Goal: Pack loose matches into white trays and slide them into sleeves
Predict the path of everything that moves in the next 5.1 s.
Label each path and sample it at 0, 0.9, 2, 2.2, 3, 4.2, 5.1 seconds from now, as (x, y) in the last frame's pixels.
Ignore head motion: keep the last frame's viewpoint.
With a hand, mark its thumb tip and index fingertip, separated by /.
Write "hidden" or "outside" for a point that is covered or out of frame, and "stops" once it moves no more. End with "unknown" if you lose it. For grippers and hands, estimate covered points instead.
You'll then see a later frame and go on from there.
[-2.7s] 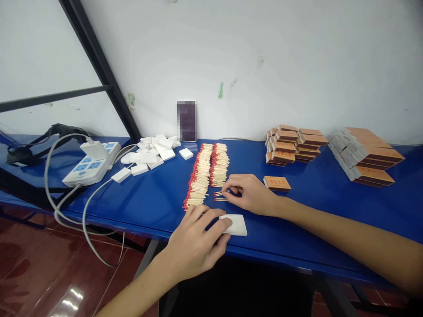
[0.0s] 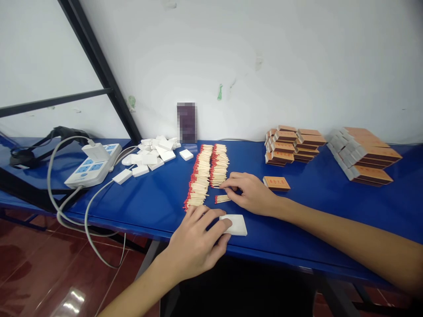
left hand: (225, 232)/(231, 226) (226, 234)/(231, 226) (226, 233)/(231, 227) (226, 233)/(231, 227) (226, 233)/(231, 228) (226, 233)/(231, 227) (224, 233)/(221, 235)
right hand: (228, 188)/(220, 190) (227, 188)/(220, 190) (227, 189)/(223, 193) (228, 190)/(222, 193) (227, 192)/(223, 196) (235, 194)/(226, 195) (225, 200)/(224, 197)

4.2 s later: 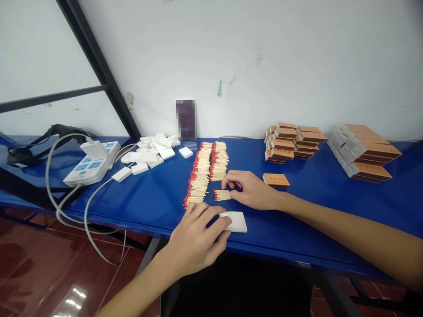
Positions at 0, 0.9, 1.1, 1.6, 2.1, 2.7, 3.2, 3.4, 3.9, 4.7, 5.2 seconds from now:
bunch of red-tipped matches: (222, 195) (223, 194) (223, 195) (227, 197) (226, 219) (229, 220) (227, 222) (231, 223) stops
left hand: (226, 230)/(231, 224) (224, 230)/(220, 231) (222, 229)/(213, 233) (221, 229)/(211, 231) (221, 225)/(213, 228) (223, 225)/(225, 218) (224, 226)/(226, 218) stops
right hand: (234, 191)/(226, 192) (224, 197)/(223, 194) (224, 197)/(226, 197) (225, 198)/(230, 200) (230, 223)/(232, 223) (230, 226)/(227, 231) (233, 217)/(229, 223) (230, 190)/(231, 194) (221, 183)/(218, 184) (223, 187)/(223, 189) (223, 186)/(222, 184)

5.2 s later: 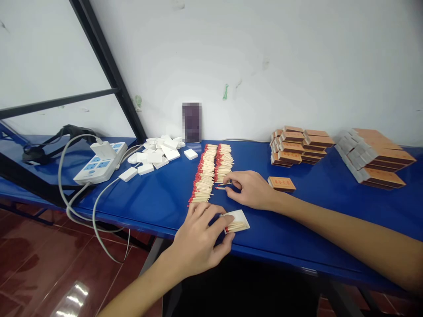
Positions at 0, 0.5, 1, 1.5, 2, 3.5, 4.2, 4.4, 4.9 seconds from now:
right hand: (228, 188)/(227, 187) (229, 185)/(228, 188) (225, 189)/(217, 188) (227, 187)/(218, 186) (227, 187)/(220, 186) (228, 184)/(226, 186) (228, 186)/(225, 189) (227, 189)/(226, 192) (227, 183)/(224, 188)

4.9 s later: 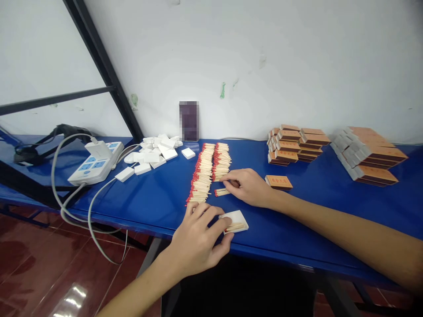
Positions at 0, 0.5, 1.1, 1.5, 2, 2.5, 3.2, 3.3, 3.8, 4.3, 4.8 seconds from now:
bunch of red-tipped matches: (222, 192) (222, 192) (222, 192) (222, 192) (222, 191) (223, 191) (223, 191) (223, 193) (228, 198) stops
right hand: (225, 182)/(222, 187) (224, 183)/(222, 187) (226, 185)/(222, 187) (227, 187)/(225, 189) (226, 184)/(222, 184) (223, 181)/(223, 185) (227, 197)/(223, 190) (228, 196)/(225, 193) (232, 203)/(235, 199) stops

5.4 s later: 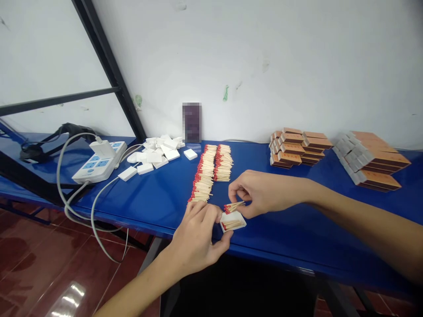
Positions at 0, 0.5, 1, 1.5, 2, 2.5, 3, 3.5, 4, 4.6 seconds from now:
bunch of red-tipped matches: (233, 207) (232, 222) (235, 223) stops
left hand: (226, 229)/(220, 226) (228, 232)/(228, 221) (230, 232)/(223, 232) (234, 236)/(229, 228) (234, 237)/(228, 226) (233, 236)/(225, 230) (234, 237)/(229, 227) (233, 235)/(234, 225) stops
right hand: (240, 214)/(243, 210) (238, 225)/(241, 226) (244, 219)/(241, 228) (242, 229)/(245, 228) (238, 219)/(246, 226) (241, 231)/(240, 237) (241, 225)/(242, 225) (245, 220)/(248, 228) (238, 207)/(242, 212) (224, 179)/(222, 179)

